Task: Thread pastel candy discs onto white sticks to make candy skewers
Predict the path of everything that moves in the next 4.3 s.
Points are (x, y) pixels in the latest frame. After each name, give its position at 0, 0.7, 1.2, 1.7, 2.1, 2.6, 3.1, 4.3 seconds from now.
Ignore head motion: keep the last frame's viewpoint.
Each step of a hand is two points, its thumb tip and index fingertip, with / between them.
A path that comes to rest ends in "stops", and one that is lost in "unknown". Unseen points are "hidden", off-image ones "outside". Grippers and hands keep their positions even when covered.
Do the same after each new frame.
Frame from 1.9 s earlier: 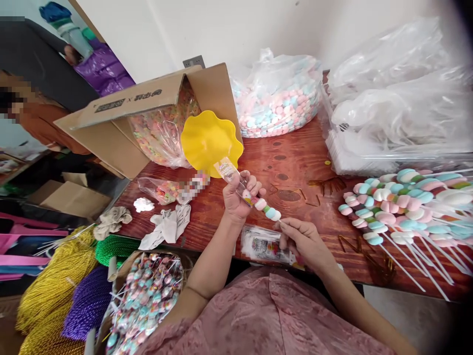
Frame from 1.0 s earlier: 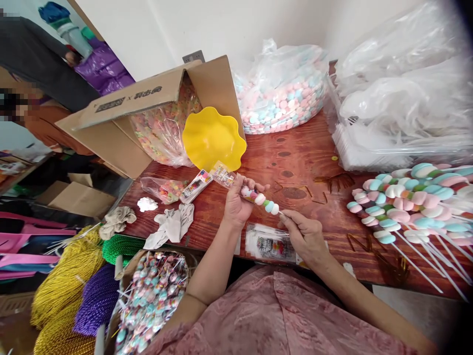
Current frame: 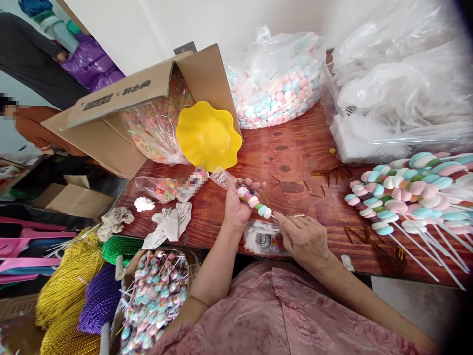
pastel candy skewer: (255, 203) (254, 204) (250, 197) (256, 207) (272, 211) (278, 211) (258, 226) (259, 218)
clear printed candy wrapper: (226, 181) (230, 180) (247, 194) (251, 202) (272, 211) (276, 213) (256, 231) (257, 220)
left hand: (227, 173)/(241, 184) (241, 177)/(249, 186) (244, 180)/(251, 182) (255, 186)/(257, 199) (268, 219)/(264, 204) (280, 204)/(283, 210) (270, 219)/(266, 230) (261, 218)/(264, 225)
right hand: (282, 224)/(272, 215) (280, 225)/(269, 217) (270, 215)/(265, 220) (273, 218)/(274, 229) (284, 212)/(288, 224) (286, 208)/(285, 211) (275, 219)/(262, 215) (278, 196)/(277, 201)

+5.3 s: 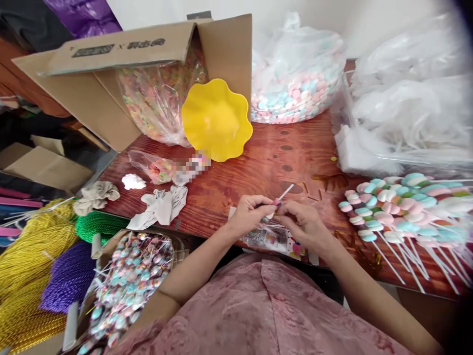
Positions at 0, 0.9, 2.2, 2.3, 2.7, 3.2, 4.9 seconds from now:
pastel candy skewer: (273, 209) (280, 213) (274, 252) (272, 257) (274, 261) (269, 263) hidden
clear printed candy wrapper: (271, 212) (277, 217) (265, 251) (263, 255) (265, 257) (261, 259) hidden
gold twist tie: (276, 205) (277, 206) (292, 247) hidden hidden hidden hidden
left hand: (280, 208)/(280, 208) (285, 213)/(284, 217) (290, 259)/(291, 255) (287, 266)/(290, 261) (287, 280)/(288, 270) (282, 282)/(288, 272) (270, 205)/(292, 186)
right hand: (280, 215)/(281, 221) (287, 212)/(279, 210) (306, 257)/(291, 255) (308, 265)/(290, 262) (306, 272)/(280, 271) (306, 275)/(286, 279) unknown

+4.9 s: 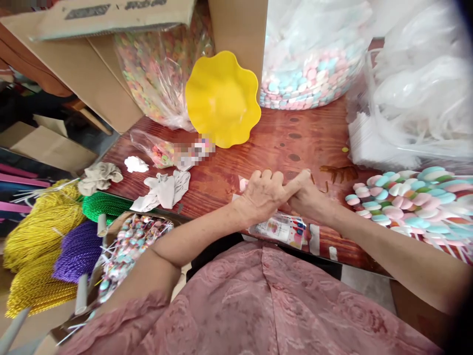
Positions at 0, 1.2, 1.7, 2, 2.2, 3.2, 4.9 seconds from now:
pastel candy skewer: hidden (276, 181) (209, 222) hidden hidden hidden hidden
clear printed candy wrapper: hidden hidden hidden (267, 223) (267, 223) (275, 212) (278, 211)
left hand: (274, 193)/(299, 174) (276, 183)/(281, 172) (203, 232)/(210, 227) (156, 239)/(148, 250) (190, 227)/(189, 233) (270, 220)/(279, 218) (270, 210)/(270, 211)

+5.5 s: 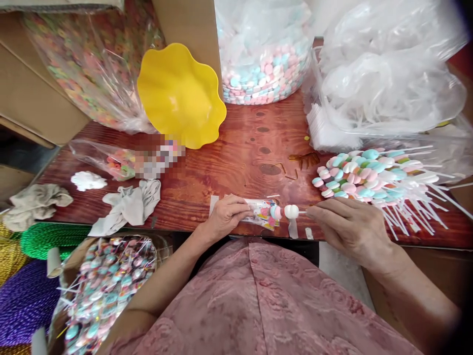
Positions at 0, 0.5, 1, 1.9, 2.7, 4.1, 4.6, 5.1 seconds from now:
pastel candy skewer: (277, 212) (268, 205) (262, 198) (260, 199) (260, 183) (241, 192) (248, 192) (252, 198)
clear printed candy wrapper: (256, 210) (252, 207) (247, 198) (258, 201) (258, 186) (238, 196) (246, 197) (248, 205)
gold twist tie: hidden hidden hidden hidden hidden hidden (287, 169) (251, 193)
left hand: (252, 214)/(252, 214) (261, 217)/(256, 207) (252, 198)/(246, 194) (264, 203)/(258, 203) (261, 181)/(260, 190) (249, 193)/(244, 203) (256, 190)/(254, 197) (255, 196)/(251, 204)
right hand: (318, 215)/(306, 216) (308, 214)/(296, 214) unknown

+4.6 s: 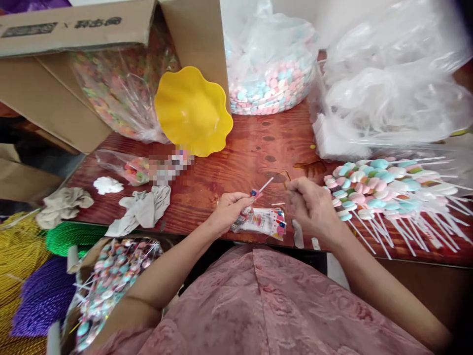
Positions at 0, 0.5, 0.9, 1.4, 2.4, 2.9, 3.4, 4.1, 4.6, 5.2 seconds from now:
pastel candy skewer: (250, 200) (253, 206) (252, 203) (246, 241) (258, 200) (237, 199) hidden hidden hidden hidden
clear printed candy wrapper: (248, 205) (250, 213) (250, 210) (238, 245) (257, 205) (237, 205) hidden hidden hidden hidden
gold twist tie: (288, 178) (253, 201) (254, 200) (261, 230) hidden hidden hidden hidden hidden hidden
clear printed candy wrapper: (259, 221) (259, 221) (259, 221) (259, 221) (259, 221) (259, 221) (259, 221) (255, 211) stops
left hand: (257, 199)/(256, 205) (256, 204)/(253, 212) (257, 201)/(257, 207) (261, 239)/(260, 240) (259, 229)/(255, 229) (240, 212)/(245, 195) unknown
right hand: (284, 194)/(279, 195) (259, 203)/(252, 199) (261, 210)/(261, 212) (271, 233)/(265, 239) (265, 204)/(266, 213) unknown

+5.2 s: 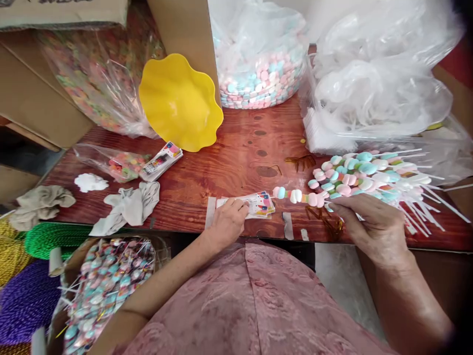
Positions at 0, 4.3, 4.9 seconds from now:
pastel candy skewer: (303, 197) (263, 205) (264, 207)
left hand: (242, 213)/(247, 212) (255, 225)/(253, 204) (254, 228)/(259, 209)

